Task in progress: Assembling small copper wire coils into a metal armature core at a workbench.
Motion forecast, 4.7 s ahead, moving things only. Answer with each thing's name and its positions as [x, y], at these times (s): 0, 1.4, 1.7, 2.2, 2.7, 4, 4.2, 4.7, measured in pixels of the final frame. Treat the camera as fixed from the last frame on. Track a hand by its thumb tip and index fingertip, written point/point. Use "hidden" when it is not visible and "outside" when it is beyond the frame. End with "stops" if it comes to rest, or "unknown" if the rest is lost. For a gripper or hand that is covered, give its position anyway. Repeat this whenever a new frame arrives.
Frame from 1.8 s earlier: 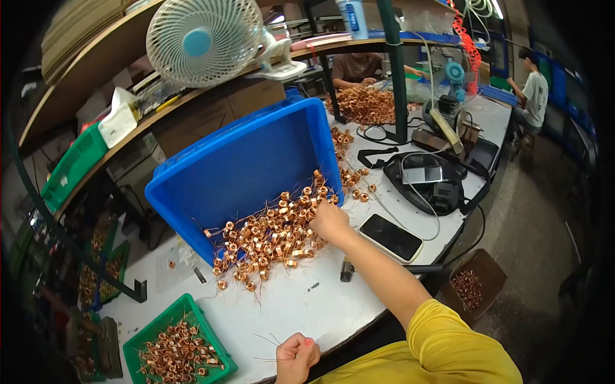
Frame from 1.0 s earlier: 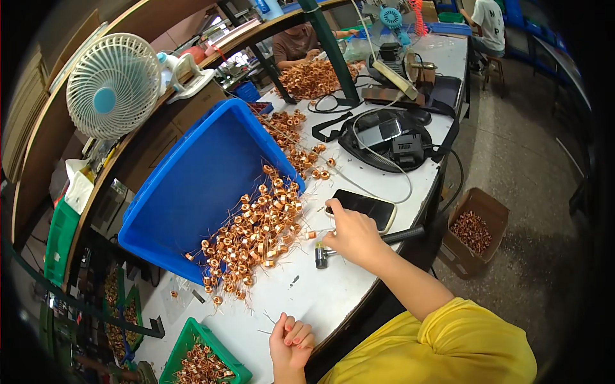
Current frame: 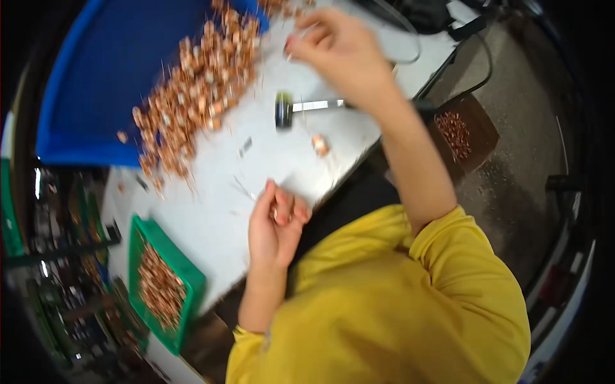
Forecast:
copper wire coil bunch: [277, 213] [268, 251] [265, 251] [271, 252] [267, 252] [263, 272] [262, 263] hidden
copper wire coil: hidden [289, 242] [289, 236] [291, 243] [289, 237] [281, 269] [280, 272] [278, 248]
copper wire coil: [320, 145] [320, 145] [320, 145] [320, 145] [320, 145] [323, 145] [327, 150] [284, 226]
left hand: [266, 183]/[276, 207] [288, 248]/[291, 222] [278, 248]/[284, 220] [286, 255]/[288, 227] [295, 242]/[288, 229] [288, 289]/[285, 272] [285, 254]/[294, 252] [270, 231]/[281, 219]
right hand: [298, 50]/[301, 35] [309, 266]/[271, 171] [302, 258]/[265, 177] [306, 296]/[253, 200] [300, 265]/[265, 202] [320, 146]/[323, 134] [324, 150]/[325, 138] [290, 238]/[279, 219]

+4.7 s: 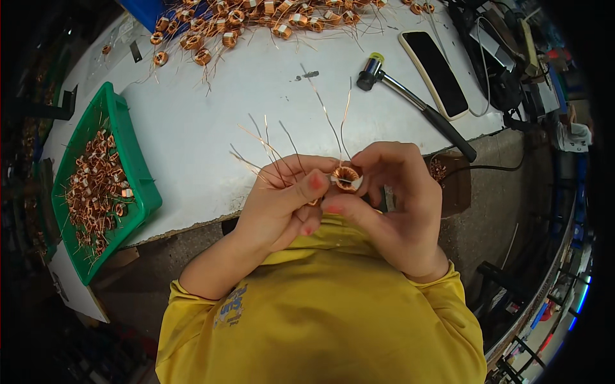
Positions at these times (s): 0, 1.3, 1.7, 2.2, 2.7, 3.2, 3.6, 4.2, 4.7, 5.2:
copper wire coil bunch: hidden hidden [314, 208] [320, 206] [310, 208] [316, 238] [260, 247] [272, 155] [273, 132] [257, 165]
copper wire coil: [347, 179] [339, 209] [352, 212] [360, 207] [356, 203] [363, 238] hidden hidden hidden hidden
left hand: [319, 175]/[331, 167] [327, 215]/[344, 189] [338, 221]/[348, 198] [351, 212]/[350, 183] [352, 214]/[354, 195] [361, 250]/[357, 237] [294, 266]/[287, 245] [311, 167]/[309, 157] [291, 107]/[281, 123] [255, 113]/[267, 129]
right hand: [348, 195]/[357, 169] [332, 250]/[353, 136] [358, 247]/[393, 138] [343, 255]/[354, 131] [366, 250]/[357, 137] [374, 211]/[336, 211] [524, 161]/[514, 171] [395, 1]/[399, 9] [384, 0]/outside [468, 5]/[489, 7]

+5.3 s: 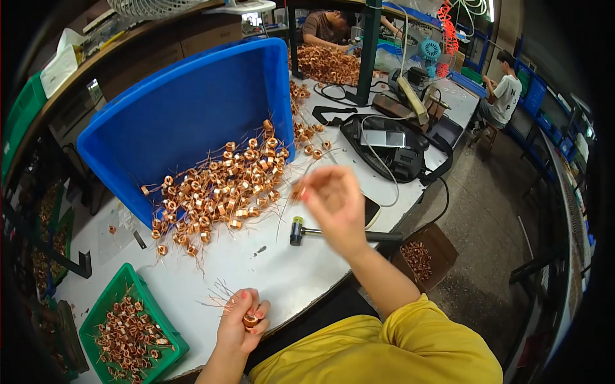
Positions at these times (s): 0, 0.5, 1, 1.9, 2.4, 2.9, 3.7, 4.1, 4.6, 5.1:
copper wire coil bunch: [250, 321] [266, 334] [266, 335] [279, 332] [284, 335] [283, 329] [293, 342] [255, 345] [254, 328] [250, 306]
copper wire coil: [298, 192] [274, 307] [281, 318] [297, 317] [297, 316] [298, 315] [318, 335] [267, 335] hidden hidden
left hand: [240, 292]/[250, 297] [266, 312]/[269, 298] [272, 325]/[275, 306] [289, 322]/[296, 309] [293, 322]/[295, 308] [297, 317]/[295, 307] [324, 344]/[314, 330] [261, 344]/[258, 329] [269, 318]/[267, 314] [258, 294]/[259, 285]
right hand: [304, 198]/[317, 176] [277, 315]/[275, 299] [302, 333]/[287, 288] [309, 338]/[293, 277] [304, 351]/[275, 285] [303, 326]/[289, 281] [311, 305]/[308, 320] [410, 217]/[401, 236] [356, 245]/[354, 261] [343, 252]/[341, 268]

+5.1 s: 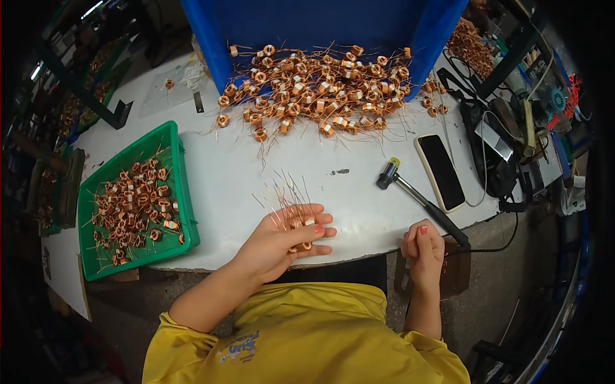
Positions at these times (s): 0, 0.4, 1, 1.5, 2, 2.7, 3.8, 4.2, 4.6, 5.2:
copper wire coil bunch: [301, 235] [285, 242] [285, 231] [296, 243] [295, 254] hidden hidden hidden hidden hidden
copper wire coil: hidden hidden hidden hidden hidden hidden [363, 57] [284, 240] [279, 242] [298, 276]
left hand: [319, 226]/[323, 215] [305, 232]/[310, 223] [294, 219]/[300, 210] [296, 214]/[301, 224] [299, 221]/[298, 242] [190, 222]/[187, 213] [289, 252]/[286, 243] [283, 246]/[280, 221] [269, 250]/[269, 230] [287, 276]/[304, 250]
right hand: [420, 226]/[408, 241] [400, 235]/[389, 244] [396, 233]/[386, 240] [402, 236]/[391, 244] [402, 233]/[394, 243] [394, 215]/[384, 225] [358, 63]/[366, 34] [284, 233]/[283, 227] [323, 251]/[314, 223] [303, 307]/[311, 231]

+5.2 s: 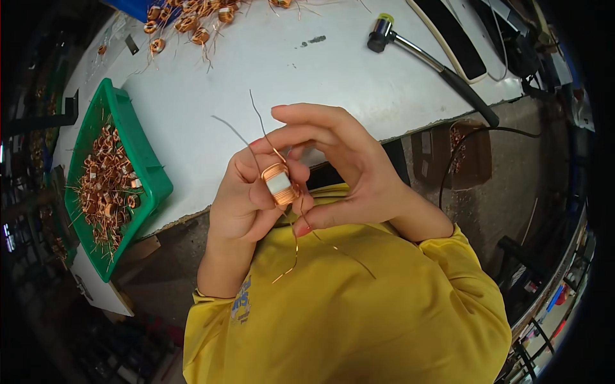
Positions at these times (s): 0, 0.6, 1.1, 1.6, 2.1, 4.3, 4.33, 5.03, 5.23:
copper wire coil: [280, 184] [322, 175] [344, 175] [336, 175] hidden [273, 172] [274, 170] hidden hidden
copper wire coil: hidden hidden hidden hidden hidden [320, 141] [321, 141] [318, 173] [322, 183]
left hand: [261, 188]/[281, 144] [314, 196]/[316, 162] [339, 190]/[335, 151] [334, 191]/[333, 157] [347, 208]/[337, 184] [319, 150]/[315, 123] [319, 148]/[313, 121] [301, 174]/[315, 147] [311, 191]/[327, 158]
right hand: [303, 225]/[279, 111] [336, 220]/[331, 102] [334, 238]/[320, 108] [359, 235]/[340, 82] [322, 188]/[300, 148] [342, 161]/[332, 129] [344, 161]/[335, 128] [321, 214]/[321, 106] [322, 226]/[323, 106]

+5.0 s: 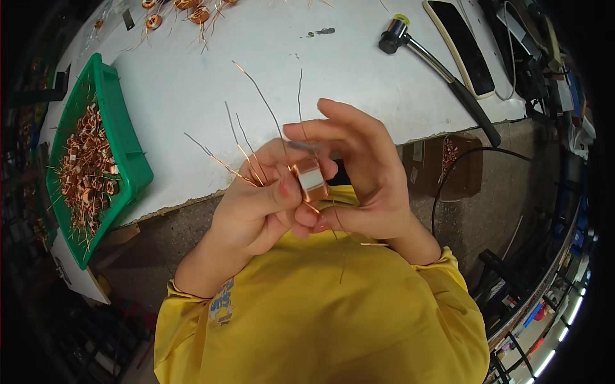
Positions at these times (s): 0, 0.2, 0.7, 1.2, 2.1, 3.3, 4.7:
copper wire coil: hidden hidden hidden [290, 205] [289, 204] [250, 241] hidden
copper wire coil: [310, 180] [314, 192] [325, 209] [340, 202] [344, 199] hidden hidden
left hand: [292, 180]/[310, 151] [301, 199]/[321, 163] [315, 212]/[333, 174] [334, 209]/[344, 174] [347, 218]/[341, 194] [263, 258]/[253, 219] [306, 152]/[303, 123]
right hand: [309, 223]/[322, 106] [310, 237]/[325, 107] [335, 246]/[355, 92] [343, 231]/[372, 101] [351, 256]/[348, 120] [534, 120]/[512, 121] [338, 164]/[333, 128]

